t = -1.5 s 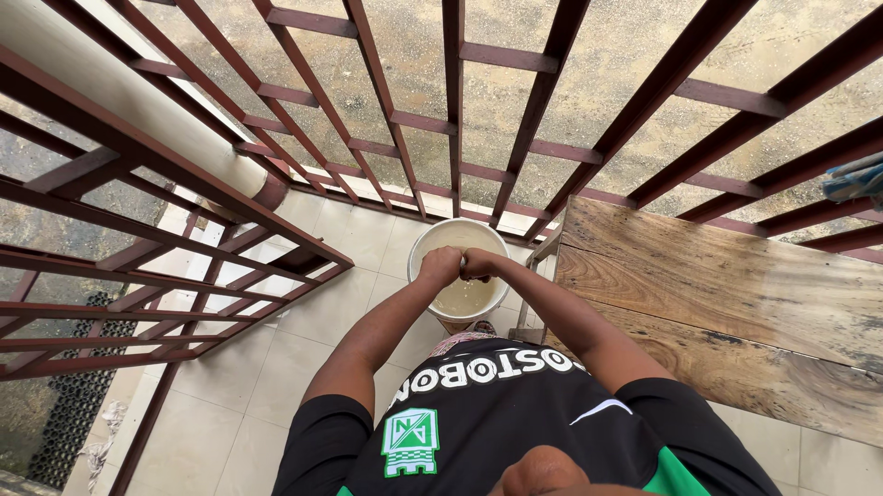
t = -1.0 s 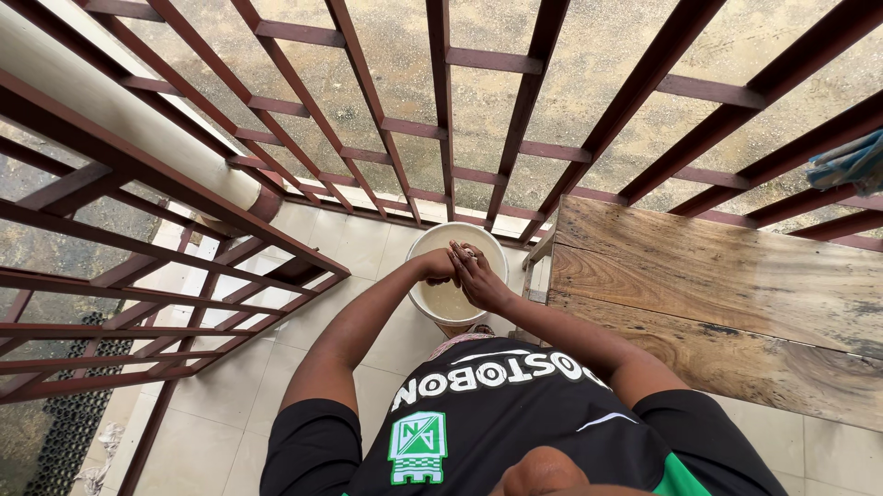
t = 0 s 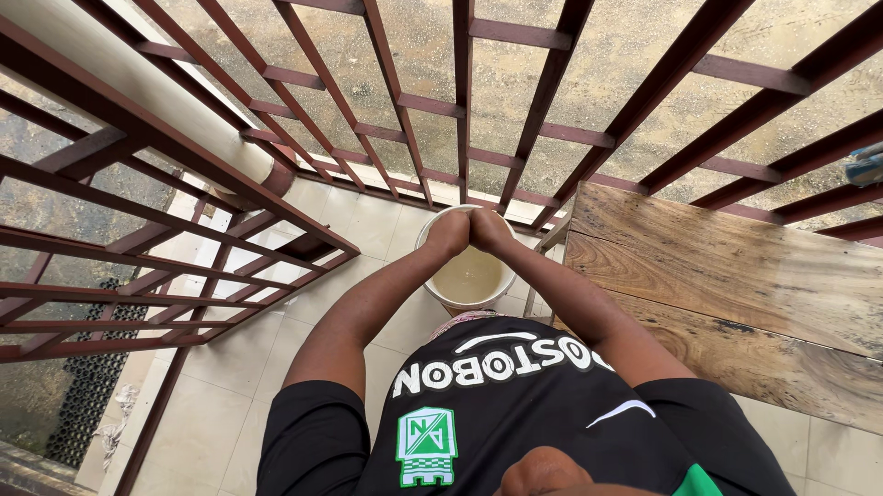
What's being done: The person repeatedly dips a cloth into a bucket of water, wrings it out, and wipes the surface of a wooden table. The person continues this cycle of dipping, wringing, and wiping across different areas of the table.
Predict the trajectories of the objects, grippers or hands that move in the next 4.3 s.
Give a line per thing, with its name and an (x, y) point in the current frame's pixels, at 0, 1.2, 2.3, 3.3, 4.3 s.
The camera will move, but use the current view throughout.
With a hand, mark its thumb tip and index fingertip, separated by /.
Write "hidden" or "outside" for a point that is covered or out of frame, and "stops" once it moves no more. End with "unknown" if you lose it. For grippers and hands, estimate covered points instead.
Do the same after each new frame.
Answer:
small grey-white cloth: hidden (470, 228) (503, 291) outside outside
left hand: (460, 229)/(462, 228) (466, 220)/(462, 218) (501, 304)/(497, 292) outside/(670, 478) outside/(786, 485)
right hand: (464, 232)/(463, 227) (465, 237)/(465, 236) (512, 296)/(508, 299) outside outside

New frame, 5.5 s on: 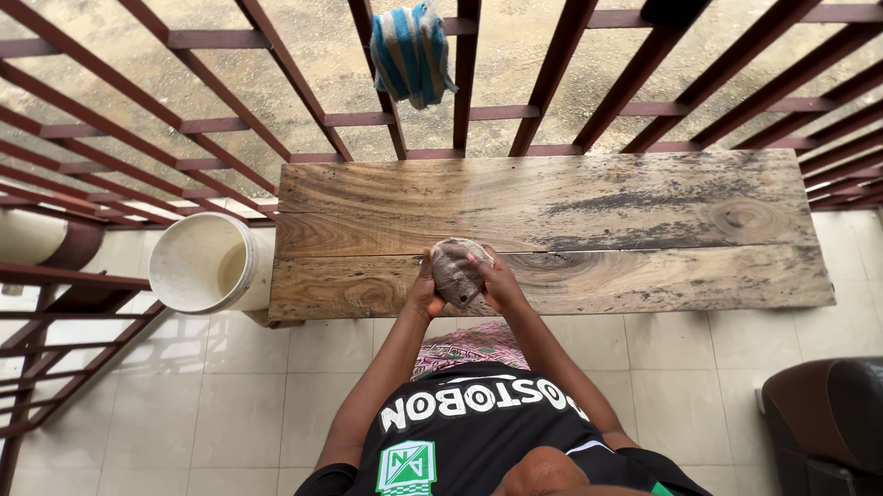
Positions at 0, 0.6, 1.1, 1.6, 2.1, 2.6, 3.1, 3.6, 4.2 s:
small grey-white cloth: (458, 270) (483, 285) (447, 229) (439, 171) (418, 176) (409, 241) (406, 221) (465, 157) (474, 158)
left hand: (423, 251)/(454, 251) (438, 278)/(439, 279) (397, 257)/(383, 257) (404, 253)/(392, 245) stops
right hand: (473, 258)/(479, 245) (485, 263)/(481, 263) (451, 248)/(444, 230) (440, 184)/(433, 181) (420, 186)/(417, 182) (420, 251)/(404, 247) (425, 232)/(402, 228) (466, 173)/(459, 157) (471, 168)/(470, 157)

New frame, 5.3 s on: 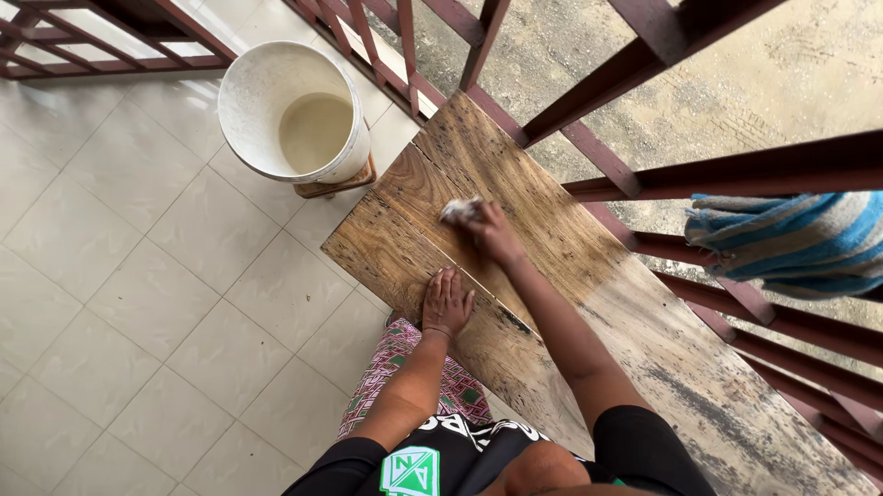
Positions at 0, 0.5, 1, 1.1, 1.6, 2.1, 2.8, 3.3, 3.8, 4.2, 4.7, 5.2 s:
small grey-white cloth: (462, 212) (418, 200) (428, 131) (396, 179) (420, 128) (413, 242) (383, 196) (367, 299) (339, 234) (448, 294) (364, 228) (515, 354)
left hand: (472, 290)/(457, 271) (476, 284)/(461, 262) (477, 286)/(462, 266) (477, 285)/(462, 264) (479, 289)/(465, 267) (479, 299)/(467, 275) (443, 317)/(441, 297) (303, 285)/(302, 283) (318, 281)/(319, 278) (342, 274)/(345, 271) (347, 265)/(348, 261) (414, 294)/(413, 291)
right hand: (476, 226)/(459, 216) (442, 216)/(418, 203) (432, 149)/(423, 138) (419, 184)/(395, 170) (423, 141)/(412, 127) (431, 261)/(406, 249) (388, 216)/(373, 205) (387, 310)/(355, 311) (356, 246)/(330, 243) (447, 316)/(440, 295) (360, 254)/(358, 230) (490, 356)/(507, 336)

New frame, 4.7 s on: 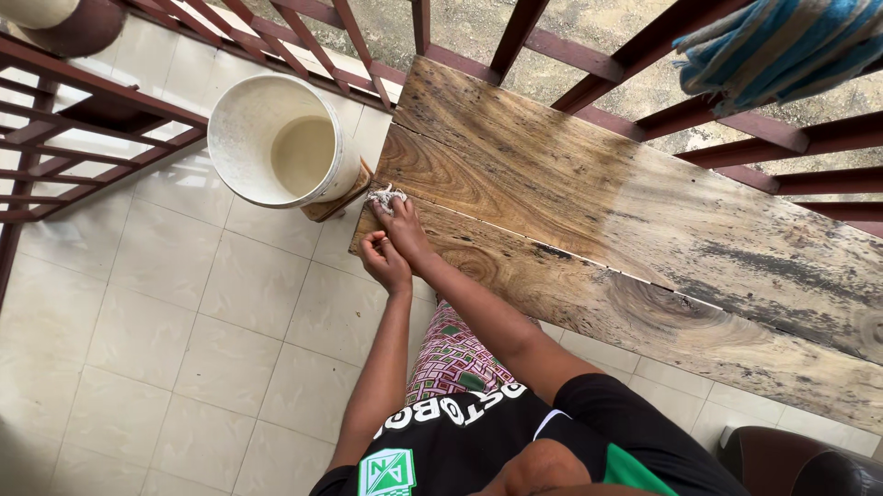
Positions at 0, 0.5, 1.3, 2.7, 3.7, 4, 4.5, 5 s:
small grey-white cloth: (385, 200) (580, 260) (549, 288) (590, 290) (631, 206) (585, 139) (696, 166) (597, 251)
left hand: (385, 238)/(384, 235) (457, 240)/(455, 238) (510, 255)/(494, 225) (540, 259)/(522, 226) stops
right hand: (392, 225)/(380, 204) (556, 273)/(565, 246) (533, 304)/(544, 281) (582, 302)/(589, 282) (632, 212)/(627, 200) (585, 153)/(580, 133) (679, 171)/(676, 159) (598, 258)/(597, 246)

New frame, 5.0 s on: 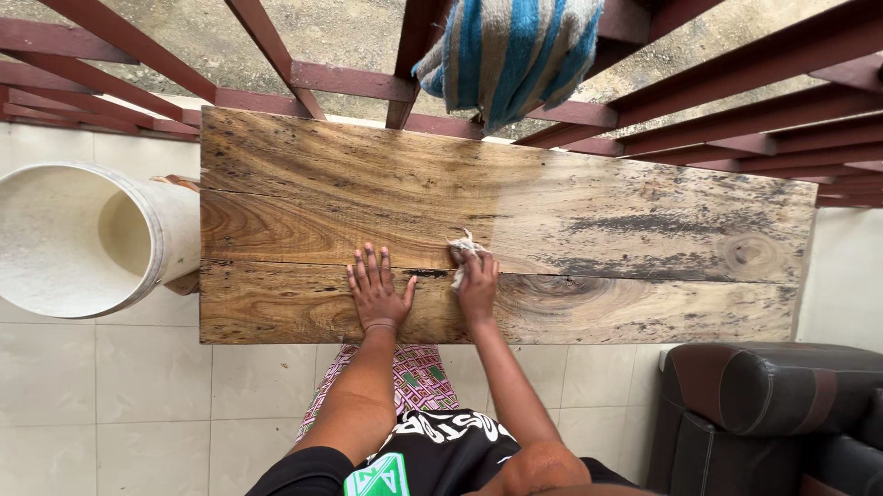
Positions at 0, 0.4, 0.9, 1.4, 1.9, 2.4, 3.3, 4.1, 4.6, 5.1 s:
small grey-white cloth: (465, 254) (504, 147) (499, 227) (432, 277) (473, 276) (535, 280) (427, 325) (549, 324) (529, 297) (477, 282)
right hand: (468, 260)/(463, 249) (505, 161)/(501, 158) (505, 232)/(498, 231) (440, 290)/(435, 281) (473, 287)/(472, 278) (525, 287)/(524, 281) (431, 337)/(428, 331) (545, 336)/(545, 327) (530, 303)/(530, 298) (482, 287)/(478, 282)

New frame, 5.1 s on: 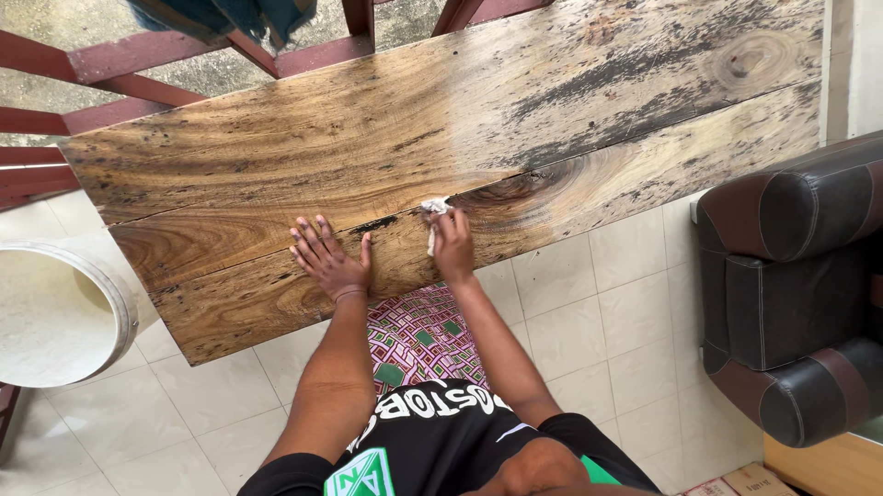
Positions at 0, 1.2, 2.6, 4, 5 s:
small grey-white cloth: (436, 214) (412, 184) (470, 93) (456, 56) (385, 145)
right hand: (442, 217)/(438, 213) (427, 188)/(420, 184) (476, 96)/(469, 98) (456, 67)/(443, 64) (394, 148)/(388, 144)

